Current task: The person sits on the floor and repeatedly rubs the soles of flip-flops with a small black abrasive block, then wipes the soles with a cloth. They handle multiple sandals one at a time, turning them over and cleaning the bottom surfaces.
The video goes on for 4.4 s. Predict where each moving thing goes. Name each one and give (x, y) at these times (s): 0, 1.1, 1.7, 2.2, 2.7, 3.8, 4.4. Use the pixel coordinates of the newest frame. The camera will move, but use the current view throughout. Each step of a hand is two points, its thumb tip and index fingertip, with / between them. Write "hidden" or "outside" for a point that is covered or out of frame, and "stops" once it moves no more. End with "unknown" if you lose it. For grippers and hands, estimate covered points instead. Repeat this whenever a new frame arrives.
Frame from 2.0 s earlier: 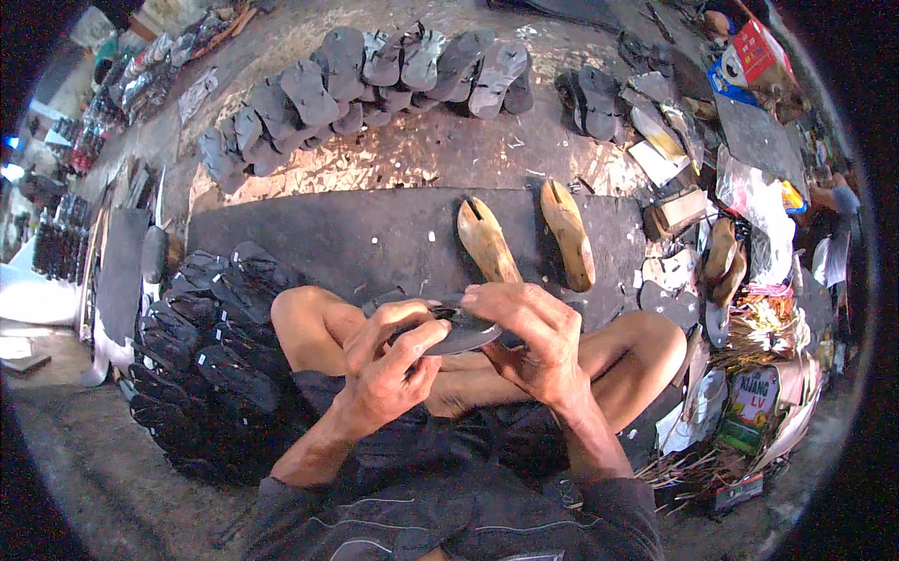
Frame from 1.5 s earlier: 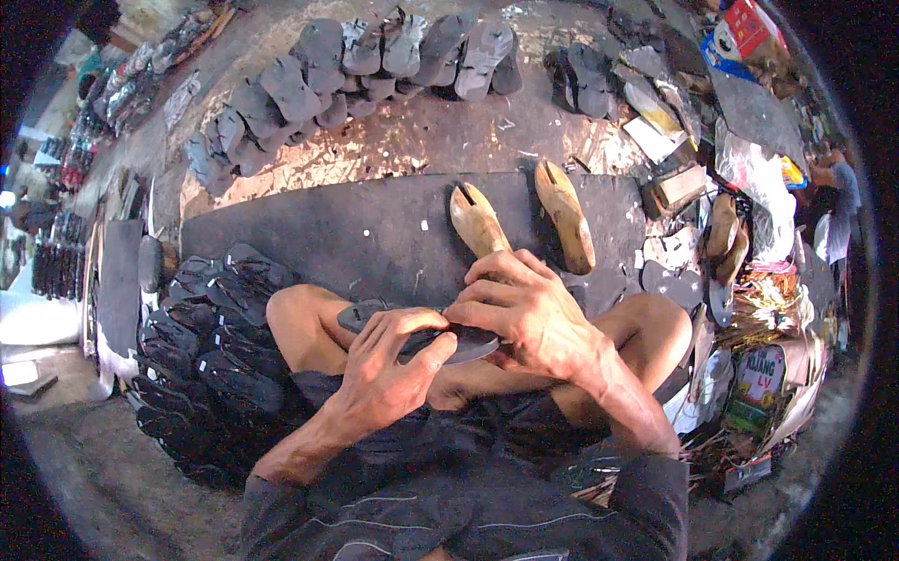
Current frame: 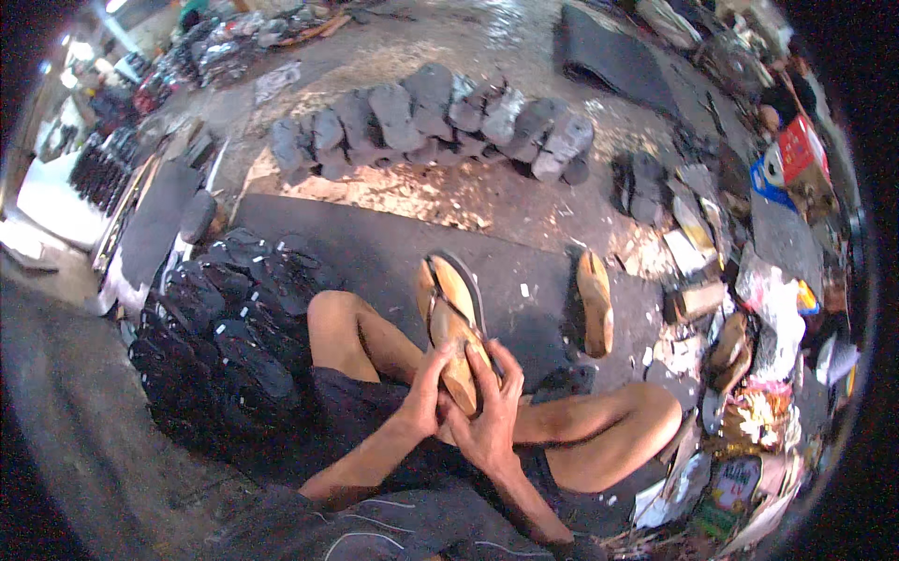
wooden shoe last: (449, 334) (516, 343) (492, 326) (517, 310) (546, 295) stops
black flip-flop: (459, 309) (500, 313) (468, 306) (428, 289) (262, 282) (272, 293) (272, 293)
black flip-flop: (646, 187) (646, 187) (646, 187) (646, 187) (646, 187) (463, 352) (459, 371)
left hand: (436, 326)/(460, 322) (479, 345)/(473, 347) (443, 356)/(458, 327) (414, 332)/(385, 295) (273, 319)/(266, 308) (459, 357)/(467, 327) (462, 380)/(477, 361)
right hand: (452, 400)/(476, 349) (477, 411)/(504, 355) (454, 395)/(524, 322) (518, 313)/(542, 282) (575, 259)/(579, 247) (502, 365)/(523, 320) (504, 374)/(501, 340)

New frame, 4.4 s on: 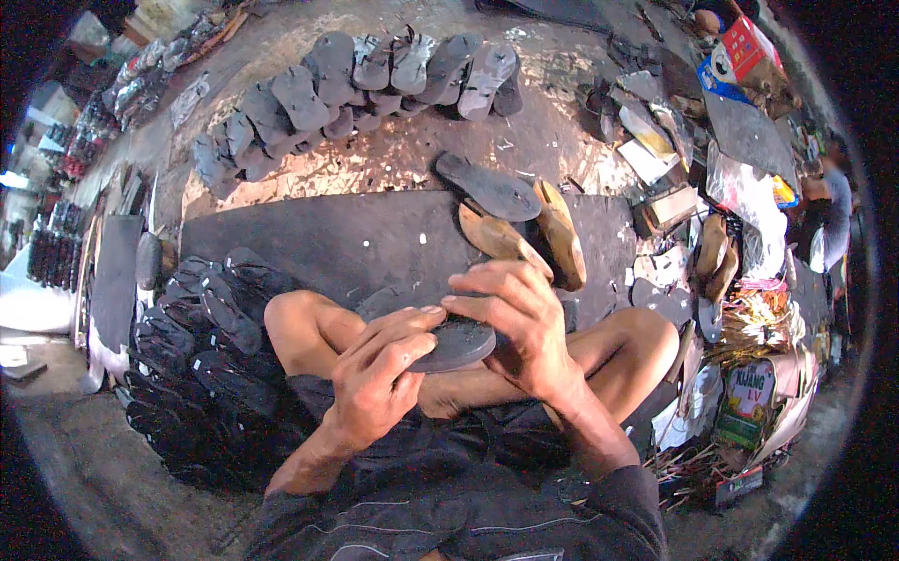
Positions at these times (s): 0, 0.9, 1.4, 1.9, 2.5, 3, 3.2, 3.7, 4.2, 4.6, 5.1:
wooden shoe last: (501, 240) (404, 319) (410, 300) (412, 327) (406, 321) (433, 275) (480, 302) (440, 292) (474, 264) stops
black flip-flop: (435, 337) (356, 229) (397, 256) (447, 286) (443, 277) (439, 241) (463, 276) (433, 265) (386, 265) (260, 380) hidden
black flip-flop: (487, 187) (487, 187) (487, 187) (487, 187) (487, 187) (487, 187) (487, 187) (487, 187) (487, 187) (487, 187) (481, 218)
left hand: (424, 358)/(427, 338) (320, 235)/(297, 192) (362, 238)/(350, 206) (372, 322)/(412, 317) (366, 333)/(405, 292) (449, 308)/(417, 279) (433, 322)/(435, 317) (395, 333)/(413, 308) (363, 321)/(332, 293) (278, 419)/(257, 413) (302, 365)/(261, 343)
right hand: (468, 339)/(451, 307) (454, 389)/(449, 317) (437, 367)/(449, 305) (463, 331)/(454, 347) (466, 325)/(455, 353) (443, 372)/(486, 297) (470, 386)/(472, 324) (417, 382)/(465, 283) (456, 288)/(477, 253) (500, 193)/(501, 163) (503, 199)/(505, 192)

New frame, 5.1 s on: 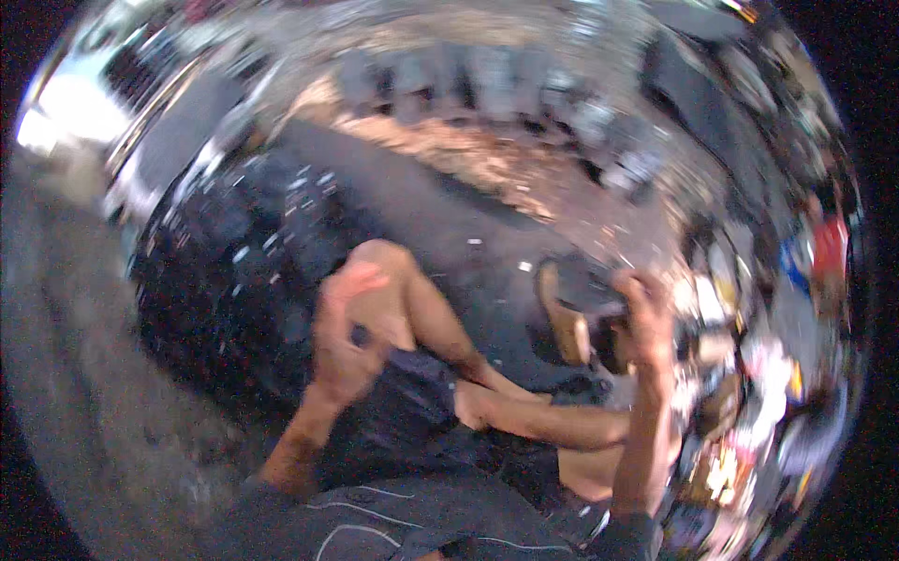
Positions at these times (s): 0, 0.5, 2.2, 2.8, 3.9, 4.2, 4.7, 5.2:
wooden shoe last: (563, 316) (563, 316) (508, 337) (500, 340) (591, 370) (603, 329) (515, 354) (597, 306)
black flip-flop: (590, 285) (568, 363) (497, 305) (544, 325) (574, 356) (599, 302) (511, 224) (539, 333)
left hand: (385, 323)/(362, 281) (545, 368)/(568, 349) (514, 256)/(516, 214) (484, 314)/(518, 326) (541, 392)/(533, 394) (550, 346)/(539, 345) (463, 261)/(461, 246) (500, 363)/(498, 311)
right hand: (623, 284)/(623, 278) (593, 382)/(615, 350) (506, 401)/(545, 354) (540, 365)/(517, 371) (601, 440)/(559, 395) (544, 395)/(627, 345) (503, 398)/(564, 353) (571, 345)/(608, 289)

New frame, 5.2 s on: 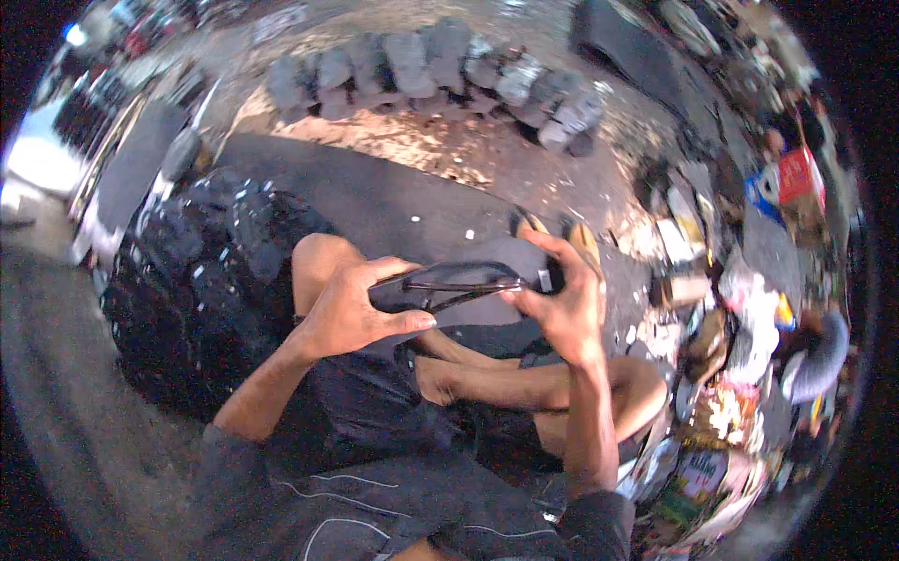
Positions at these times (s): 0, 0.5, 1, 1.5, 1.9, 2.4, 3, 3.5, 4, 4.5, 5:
wooden shoe last: (584, 248) (584, 248) (584, 248) (584, 248) (584, 248) (584, 248) (591, 269) (461, 299) (439, 291) (427, 324) (497, 278)
black flip-flop: (544, 98) (547, 88) (550, 78) (420, 195) (515, 315) (542, 337) (433, 229) (421, 230) (461, 261) (477, 309) (507, 239)
left hand: (433, 323)/(423, 273) (276, 337)/(260, 322) (214, 345)/(194, 345) (375, 250)/(374, 232) (463, 326)/(480, 281) (486, 341)/(500, 319) (389, 180)/(392, 152) (394, 195)/(406, 172) (418, 283)/(444, 280) (385, 298)/(451, 308) (487, 297)/(472, 268)
right hand: (507, 294)/(535, 231) (449, 289)/(462, 238) (515, 127)/(515, 112) (511, 255)/(525, 247) (498, 335)/(513, 289) (511, 359)/(523, 317) (596, 291)/(605, 270) (482, 359)/(508, 315) (442, 363)/(471, 317) (481, 358)/(465, 375) (454, 360)/(523, 300)

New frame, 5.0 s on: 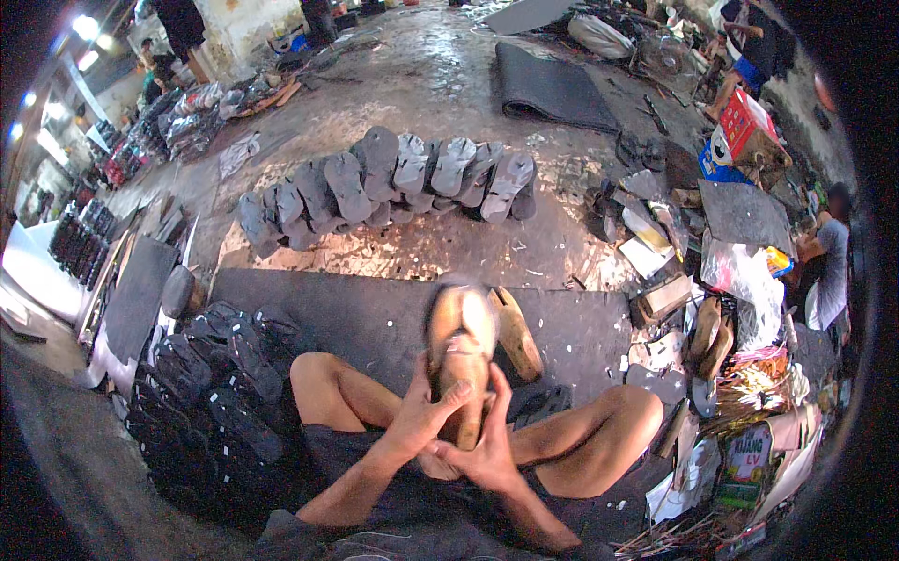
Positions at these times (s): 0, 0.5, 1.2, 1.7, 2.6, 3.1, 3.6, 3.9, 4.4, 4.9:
wooden shoe last: (462, 358) (463, 372) (578, 316) (577, 318) (576, 321) (576, 321) (580, 318) (495, 337) (423, 377) (415, 402)
black flip-flop: (452, 325) (440, 342) (427, 333) (379, 345) (283, 375) (239, 388) stops
black flip-flop: (507, 185) (507, 185) (507, 185) (507, 185) (476, 364) (478, 413) (418, 352) (354, 323) (406, 345) (441, 382)
left hand: (454, 377)/(443, 354) (478, 431)/(485, 404) (392, 343)/(445, 338) (382, 406)/(376, 391) (422, 384)/(408, 343) (461, 417)/(467, 398) (369, 287)/(394, 270) (297, 301)/(285, 287) (358, 306)/(375, 289) (384, 387)/(421, 387)
right hand: (442, 436)/(495, 369) (443, 461)/(507, 362) (567, 329)/(581, 288) (462, 270)/(466, 233) (489, 410)/(497, 385) (490, 424)/(491, 383) (577, 339)/(589, 303) (516, 365)/(522, 347) (449, 429)/(462, 383) (471, 407)/(456, 413)

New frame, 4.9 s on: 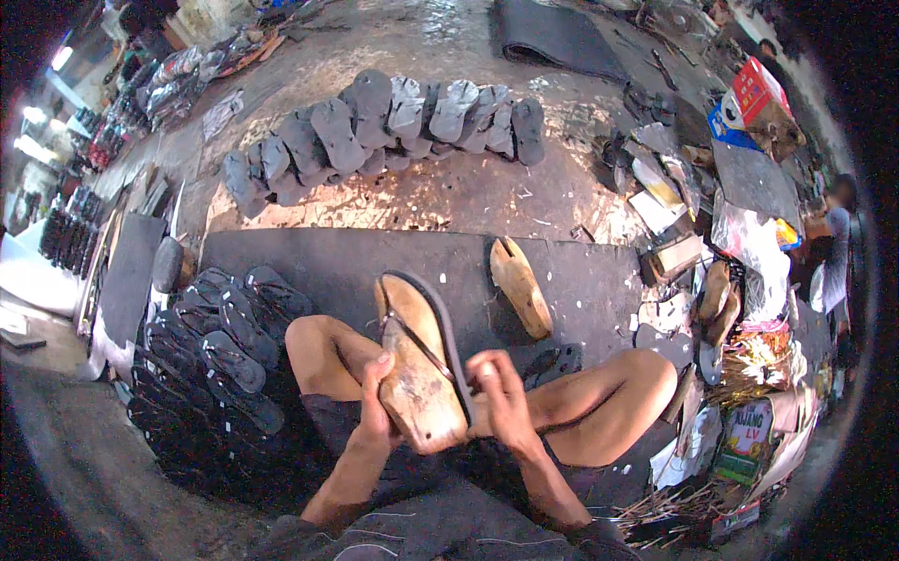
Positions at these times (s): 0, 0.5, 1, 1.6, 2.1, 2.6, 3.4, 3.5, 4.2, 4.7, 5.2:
wooden shoe last: (520, 286) (520, 286) (520, 286) (520, 286) (520, 286) (520, 286) (520, 286) (520, 286) (520, 286) (520, 286) (444, 329)
wooden shoe last: (417, 367) (452, 354) (488, 351) (452, 329) (519, 283) (502, 281) stops
black flip-flop: (444, 344) (468, 308) (437, 334) (429, 283) (385, 307) (362, 314) hidden hidden hidden hidden hidden
black flip-flop: hidden hidden hidden hidden hidden hidden (415, 325) (428, 325) (434, 337) (406, 334) (338, 292)
left hand: (383, 353)/(423, 349) (435, 377)/(431, 334) (432, 364)/(448, 357) (396, 327)/(443, 319) (338, 329)/(387, 300) (356, 366)/(340, 343) (377, 339)/(335, 292) (405, 341)/(377, 305) (434, 357)/(435, 336) (387, 333)/(376, 302) (309, 263)/(305, 243)
right hand: (477, 371)/(461, 376) (462, 380)/(446, 379) (493, 420)/(486, 350) (445, 410)/(496, 323) (515, 301)/(539, 268) (528, 219)/(522, 181) (494, 342)/(490, 320) (495, 344)/(500, 323) (498, 344)/(498, 312) (446, 339)/(452, 312) (474, 393)/(482, 335)

